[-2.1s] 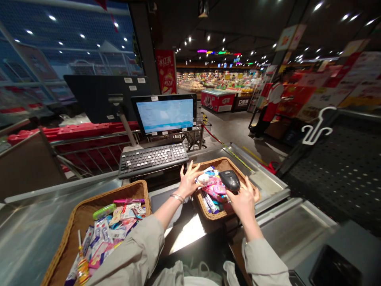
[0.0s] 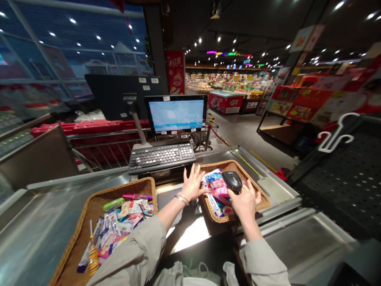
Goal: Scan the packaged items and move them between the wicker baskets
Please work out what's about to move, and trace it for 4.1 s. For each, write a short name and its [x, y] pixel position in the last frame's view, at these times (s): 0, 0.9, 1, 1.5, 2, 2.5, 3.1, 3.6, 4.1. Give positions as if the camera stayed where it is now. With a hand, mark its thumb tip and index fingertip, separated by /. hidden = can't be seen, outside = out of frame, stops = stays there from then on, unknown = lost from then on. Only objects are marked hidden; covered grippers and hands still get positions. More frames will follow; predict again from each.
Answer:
black handheld barcode scanner: [232, 181] [186, 180] [183, 181] [181, 184] [185, 185] [185, 184] [179, 186] stops
long flat white pack with brown sticks: hidden hidden hidden hidden hidden [144, 204] [138, 210] [131, 210] [140, 208]
left hand: [210, 191]/[205, 173] [149, 195]/[142, 183] [142, 197]/[137, 186] [137, 211]/[136, 197] [146, 214]/[151, 207] [152, 211]/[154, 213] [138, 214]/[137, 205] [126, 216]/[122, 207] [136, 214]/[131, 206]
right hand: [228, 187]/[232, 186] [183, 186]/[186, 184] [181, 187]/[184, 184] [179, 191]/[182, 187] [183, 191]/[186, 188] [183, 191]/[187, 188] [177, 192]/[181, 189] stops

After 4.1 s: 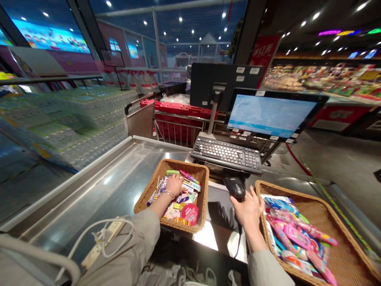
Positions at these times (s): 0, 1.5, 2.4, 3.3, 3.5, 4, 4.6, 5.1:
long flat white pack with brown sticks: [190, 185] [191, 184] [199, 170] [219, 170] [221, 170] stops
left hand: [186, 188]/[184, 180] [186, 186]/[187, 179] [192, 174]/[193, 167] [213, 175]/[214, 166] [215, 175]/[216, 166] stops

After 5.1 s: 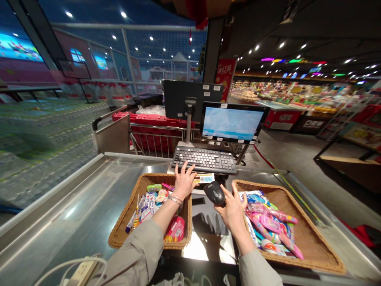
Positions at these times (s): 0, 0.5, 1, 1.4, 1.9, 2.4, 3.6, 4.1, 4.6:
black handheld barcode scanner: [215, 194] [216, 194] [221, 194] [236, 195] [257, 202] [278, 212] [327, 247] [339, 256] [339, 254]
long flat white pack with brown sticks: [204, 178] [204, 178] [209, 178] [219, 180] [233, 185] [247, 193] [264, 221] [274, 229] [276, 235]
left hand: [198, 184]/[198, 175] [198, 184]/[198, 175] [203, 184]/[203, 175] [212, 185]/[213, 176] [226, 189]/[228, 179] [237, 193]/[242, 185] [257, 211]/[267, 210] [268, 223]/[273, 217] [277, 221]/[277, 208]
right hand: [219, 202]/[216, 198] [220, 203]/[217, 200] [226, 203]/[223, 198] [236, 203]/[236, 200] [253, 207]/[256, 204] [273, 216]/[278, 214] [317, 246]/[325, 250] [331, 257]/[337, 260] [329, 253]/[334, 258]

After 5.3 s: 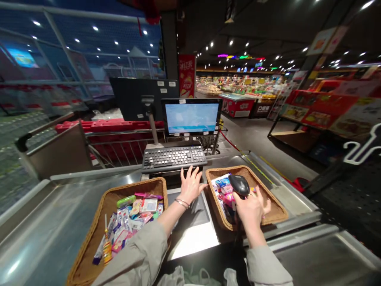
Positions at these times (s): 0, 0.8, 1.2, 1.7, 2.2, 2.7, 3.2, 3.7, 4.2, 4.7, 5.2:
black handheld barcode scanner: [239, 185] [194, 182] [189, 184] [187, 184] [186, 184] [185, 186] [184, 188] [186, 188] [190, 189] stops
lime green oblong candy pack: [126, 201] [126, 201] [126, 201] [129, 202] [130, 202] [132, 202] [145, 192] [162, 183] [171, 180] [173, 179] [176, 178]
left hand: [206, 184]/[203, 173] [159, 194]/[155, 185] [143, 201]/[138, 193] [126, 206]/[125, 199] [120, 204]/[124, 203] [129, 204]/[129, 202] [140, 197]/[140, 195] [156, 189]/[156, 186] [166, 186]/[167, 182] unknown
right hand: [235, 190]/[240, 192] [192, 188]/[196, 187] [187, 189]/[191, 188] [185, 190]/[189, 189] [184, 190]/[188, 188] [183, 193]/[188, 192] [184, 196]/[186, 191] [188, 197]/[189, 194] [193, 197]/[192, 195] stops

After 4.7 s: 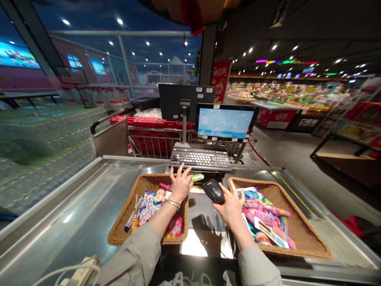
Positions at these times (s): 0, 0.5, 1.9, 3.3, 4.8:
black handheld barcode scanner: [214, 191] [214, 190] [240, 194] [287, 213] [289, 215]
lime green oblong candy pack: [196, 177] [199, 177] [216, 179] [257, 192] [253, 197]
right hand: [216, 200]/[215, 197] [217, 200]/[215, 195] [238, 202]/[239, 199] [283, 218]/[285, 218] [282, 219]/[286, 218]

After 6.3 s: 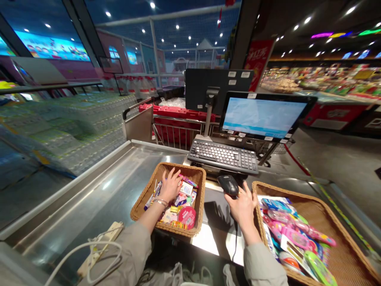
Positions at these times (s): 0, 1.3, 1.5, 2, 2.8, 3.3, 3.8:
round pink-red candy container: [187, 216] [188, 217] [188, 217] [176, 192] [175, 194] [175, 192] [174, 190]
left hand: [181, 185]/[184, 177] [190, 213]/[186, 210] [190, 211]/[186, 210] [175, 184]/[170, 188] [174, 205]/[175, 184] [175, 205]/[174, 183] [175, 204]/[172, 185]

